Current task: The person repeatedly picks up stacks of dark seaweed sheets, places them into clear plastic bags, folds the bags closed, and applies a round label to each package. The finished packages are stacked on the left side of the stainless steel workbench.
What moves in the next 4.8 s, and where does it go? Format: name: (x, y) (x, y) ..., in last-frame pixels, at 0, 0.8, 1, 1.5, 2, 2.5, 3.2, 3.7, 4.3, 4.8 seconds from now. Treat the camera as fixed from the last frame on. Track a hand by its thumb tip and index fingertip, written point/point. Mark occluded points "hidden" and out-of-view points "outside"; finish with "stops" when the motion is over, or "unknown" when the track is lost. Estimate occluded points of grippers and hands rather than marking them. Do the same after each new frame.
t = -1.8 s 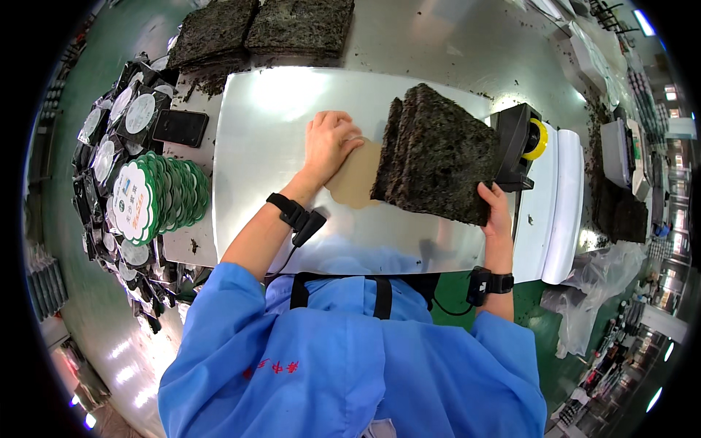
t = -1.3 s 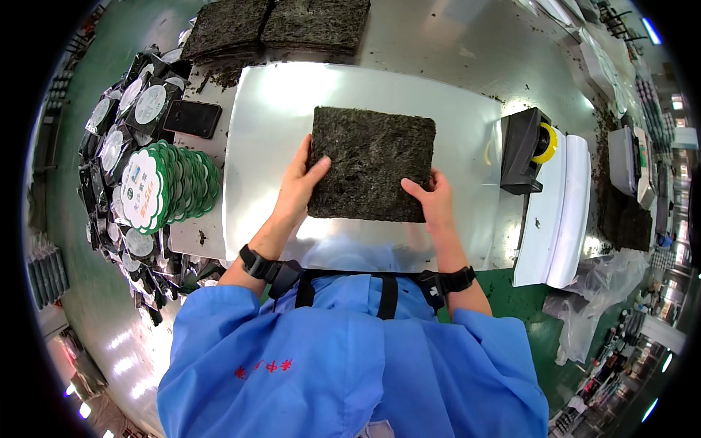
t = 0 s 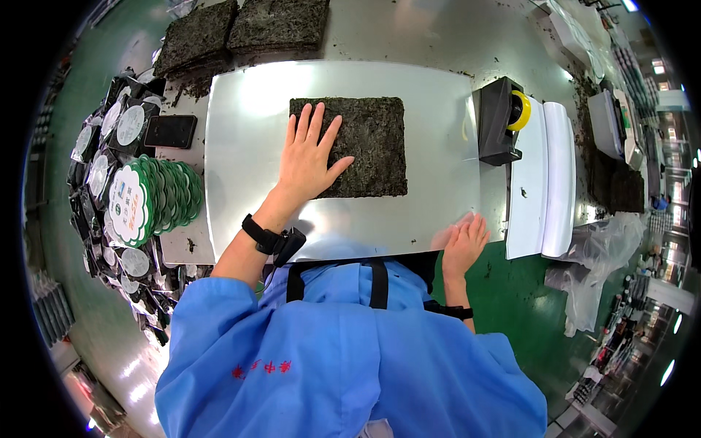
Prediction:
clear plastic wrapping sheet: (348, 159) (347, 158) (348, 158) (337, 155) (333, 157) (332, 156) (318, 160) (313, 157) (344, 155) (340, 148)
right hand: (451, 228)/(467, 223) (453, 225)/(465, 218) (449, 221)/(455, 214) (403, 185)/(395, 155) (334, 147)/(342, 106) (335, 178)/(332, 141) (333, 179)/(330, 138) (332, 175)/(329, 137) (350, 181)/(362, 123) (520, 154)/(519, 156)

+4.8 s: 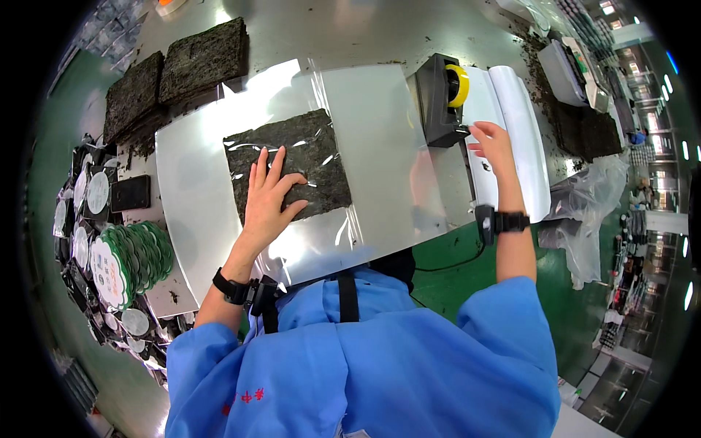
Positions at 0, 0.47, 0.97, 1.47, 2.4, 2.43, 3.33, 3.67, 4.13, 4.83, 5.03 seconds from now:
stack of dark seaweed sheets: (288, 166) (288, 166) (288, 166) (288, 166) (280, 201) (281, 203) (286, 220) (289, 228) (293, 238) (290, 205) (290, 201)
clear plastic wrapping sheet: (288, 170) (286, 173) (286, 174) (285, 174) (284, 196) (285, 198) (292, 208) (295, 213) (298, 223) (298, 214) (299, 209)
left hand: (301, 201)/(300, 182) (302, 203)/(300, 184) (305, 201)/(302, 183) (299, 197)/(290, 168) (269, 232)/(270, 209) (272, 231)/(275, 209) (271, 225)/(268, 154) (276, 218)/(275, 185) (279, 219)/(282, 200) (279, 227)/(309, 200) (275, 216)/(305, 192)
right hand: (469, 128)/(469, 130) (459, 145)/(457, 140) (343, 159)/(350, 164) (346, 149)/(356, 138) (323, 220)/(316, 205) (323, 219)/(311, 206) (337, 215)/(332, 191) (353, 184)/(351, 150) (337, 205)/(328, 167) (385, 168)/(361, 154) (334, 212)/(312, 180)

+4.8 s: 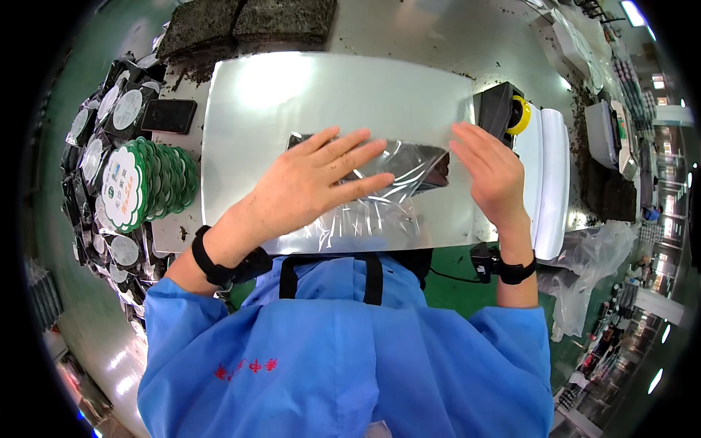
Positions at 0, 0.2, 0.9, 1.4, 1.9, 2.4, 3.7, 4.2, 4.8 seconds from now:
stack of dark seaweed sheets: (370, 169) (370, 166) (367, 152) (362, 133) (351, 130) (340, 127) (355, 133) (355, 136) (357, 149)
clear plastic wrapping sheet: (370, 181) (370, 176) (369, 159) (369, 140) (355, 137) (343, 135) (358, 129) (355, 129) (360, 150)
left hand: (344, 187)/(386, 171) (344, 176)/(384, 162) (336, 143)/(364, 117) (323, 125)/(342, 96) (325, 125)/(342, 95) (343, 119)/(336, 88) (324, 170)/(278, 112) (323, 167)/(299, 133) (343, 181)/(358, 155)
right hand: (458, 166)/(444, 146) (399, 191)/(394, 153) (407, 158)/(424, 127) (517, 152)/(511, 153) (458, 161)/(453, 162) (387, 152)/(413, 134) (512, 133)/(517, 102) (408, 143)/(417, 119) (399, 176)/(387, 169)

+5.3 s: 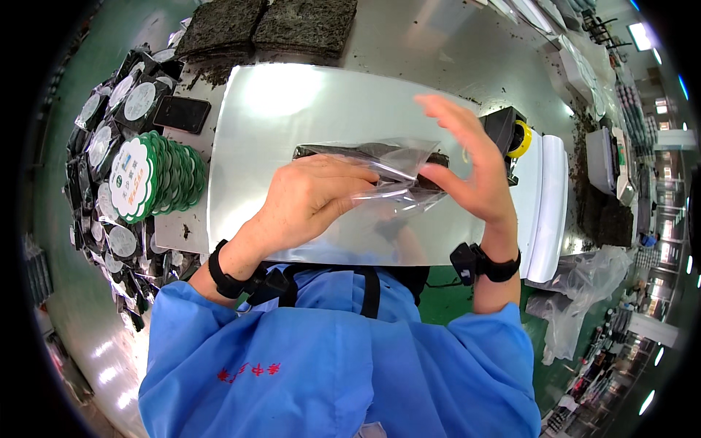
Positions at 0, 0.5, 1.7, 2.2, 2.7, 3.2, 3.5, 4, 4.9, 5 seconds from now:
stack of dark seaweed sheets: (370, 171) (371, 180) (376, 179) (380, 160) (380, 141) (377, 138) (374, 139) (368, 163) (342, 183) (340, 181)
clear plastic wrapping sheet: (375, 172) (373, 179) (380, 182) (380, 160) (380, 141) (377, 138) (374, 139) (368, 163) (342, 183) (340, 181)
left hand: (359, 200)/(368, 188) (360, 215)/(369, 203) (356, 208)/(403, 189) (356, 169)/(390, 148) (342, 124)/(367, 98) (343, 121)/(366, 95) (346, 132)/(373, 103) (346, 123)/(346, 108) (306, 126)/(309, 121) (303, 128)/(305, 123)
right hand: (420, 165)/(419, 142) (440, 188)/(439, 152) (426, 177)/(416, 166) (392, 168)/(411, 135) (515, 172)/(509, 173) (493, 196)/(489, 193) (374, 145)/(373, 162) (506, 218)/(514, 217) (529, 260)/(542, 252) (530, 259)/(540, 250)

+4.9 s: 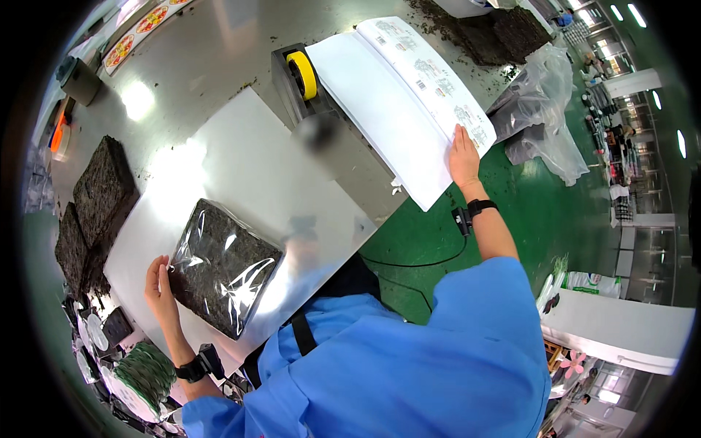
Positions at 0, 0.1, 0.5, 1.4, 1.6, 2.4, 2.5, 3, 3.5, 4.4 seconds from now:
stack of dark seaweed sheets: (225, 266) (223, 264) (223, 265) (229, 262) (231, 263) (190, 281) (132, 282) hidden hidden hidden
stack of dark seaweed sheets: (105, 192) (105, 192) (105, 192) (105, 192) (105, 192) (105, 192) (105, 192) (107, 186) (111, 190) (231, 167)
flower-shaped label card: (133, 399) (133, 399) (133, 399) (133, 399) (133, 399) (133, 399) (133, 399) (133, 399) (136, 400) (192, 293)
clear plastic wrapping sheet: (225, 266) (223, 264) (223, 265) (229, 262) (231, 263) (190, 281) (132, 282) hidden hidden hidden
round white printed label: hidden hidden (473, 135) (221, 259) (226, 261) (191, 277) (129, 283) hidden hidden hidden
left hand: (161, 265)/(161, 256) (162, 266)/(162, 258) (157, 276)/(158, 263) (174, 272)/(178, 261) (176, 272)/(179, 261) (183, 316)/(143, 302) (135, 347)/(124, 345) (141, 437)/outside (160, 400)/(149, 398) (167, 281)/(167, 280)
right hand: (454, 144)/(460, 126) (455, 141)/(457, 125) (495, 139)/(494, 136) (272, 272)/(243, 255) (273, 276)/(244, 252) (213, 245)/(219, 223) (160, 203)/(170, 194) (118, 159)/(130, 145) (133, 146)/(140, 144) (297, 139)/(293, 120)

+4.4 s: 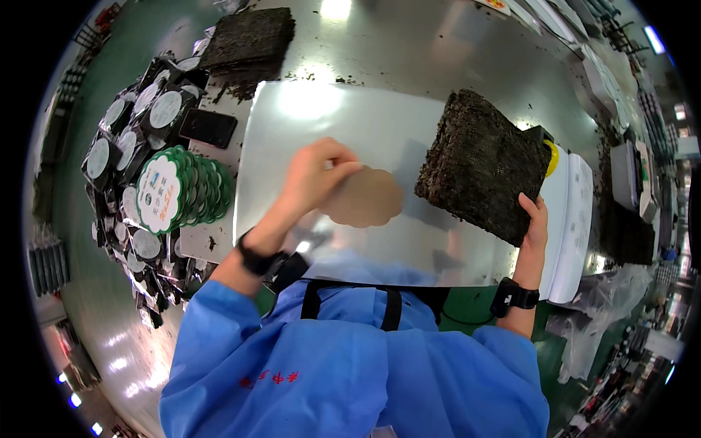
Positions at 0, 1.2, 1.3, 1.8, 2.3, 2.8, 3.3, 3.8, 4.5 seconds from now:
stack of dark seaweed sheets: (484, 166) (392, 190) (392, 189) (393, 187) stops
left hand: (355, 166)/(351, 164) (357, 161)/(341, 131) (354, 160)/(338, 127) (399, 199)/(396, 155) (398, 201)/(395, 157) (397, 200)/(395, 156) (395, 197)/(394, 153) (385, 189)/(384, 139) (347, 111)/(335, 108)
right hand: (521, 196)/(521, 180) (419, 178)/(441, 190) (418, 176)/(440, 194) (415, 175)/(437, 190) (465, 265)/(485, 262) (469, 265)/(484, 258) (441, 254)/(437, 217) (377, 201)/(377, 166) (370, 209)/(375, 166)

